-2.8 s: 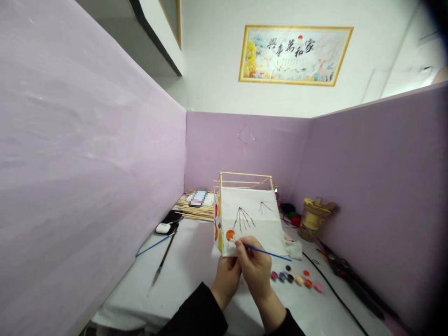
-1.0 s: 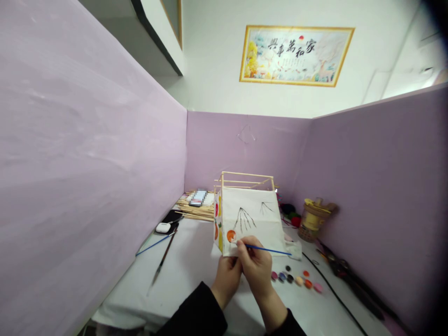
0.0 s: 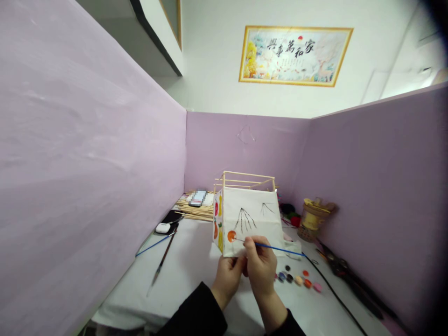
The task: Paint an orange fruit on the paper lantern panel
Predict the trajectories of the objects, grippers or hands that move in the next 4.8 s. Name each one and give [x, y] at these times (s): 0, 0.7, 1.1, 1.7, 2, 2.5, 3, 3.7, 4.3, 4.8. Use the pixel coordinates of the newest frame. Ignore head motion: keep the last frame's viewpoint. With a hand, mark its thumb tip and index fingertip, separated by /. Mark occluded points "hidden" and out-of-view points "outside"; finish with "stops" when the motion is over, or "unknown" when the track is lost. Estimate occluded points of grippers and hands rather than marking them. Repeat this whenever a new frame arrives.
paper lantern with bamboo frame: [249, 217] [249, 217] [250, 217] [247, 216] [247, 216] [247, 204] stops
thin blue paintbrush: [268, 246] [263, 241] [265, 241] [358, 257] [375, 266] [347, 264] [325, 261] stops
left hand: [247, 254]/[251, 256] [247, 254]/[251, 263] [247, 254]/[251, 264] [244, 252]/[250, 264] [244, 251]/[247, 261] [242, 234]/[241, 237] [242, 237]/[242, 239] stops
right hand: [247, 239]/[245, 244] [244, 237]/[243, 245] [246, 236]/[246, 246] [320, 238]/[321, 241] [345, 249]/[344, 250] [327, 255]/[326, 256] [318, 257]/[321, 269] [312, 257]/[320, 273] [320, 255]/[320, 267] [318, 255]/[316, 263]

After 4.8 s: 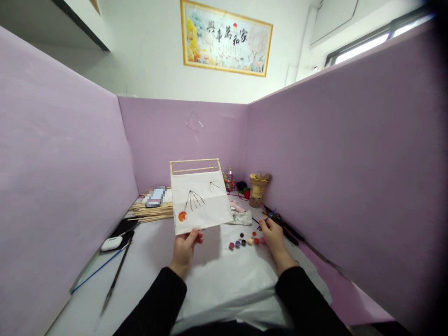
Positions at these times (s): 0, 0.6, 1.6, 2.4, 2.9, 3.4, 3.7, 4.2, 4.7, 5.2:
thin blue paintbrush: [264, 223] [280, 220] [215, 242] [212, 237] stops
left hand: [198, 228]/[197, 229] [199, 231]/[202, 235] [204, 235]/[204, 229] [206, 237]/[205, 231] stops
right hand: [260, 220]/[261, 226] [278, 217]/[269, 217] [197, 231]/[194, 229] [196, 229]/[193, 229] [196, 229]/[192, 230] [195, 229]/[192, 230] [195, 229]/[192, 230] [196, 231]/[194, 233] stops

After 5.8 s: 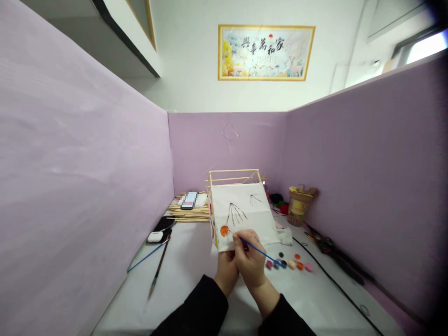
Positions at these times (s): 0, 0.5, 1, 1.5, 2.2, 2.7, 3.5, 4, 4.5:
left hand: [246, 246]/[245, 247] [245, 246]/[244, 244] [244, 244]/[243, 238] [243, 243]/[243, 239] [245, 244]/[243, 239] [244, 245]/[245, 245] [244, 245]/[244, 243] stops

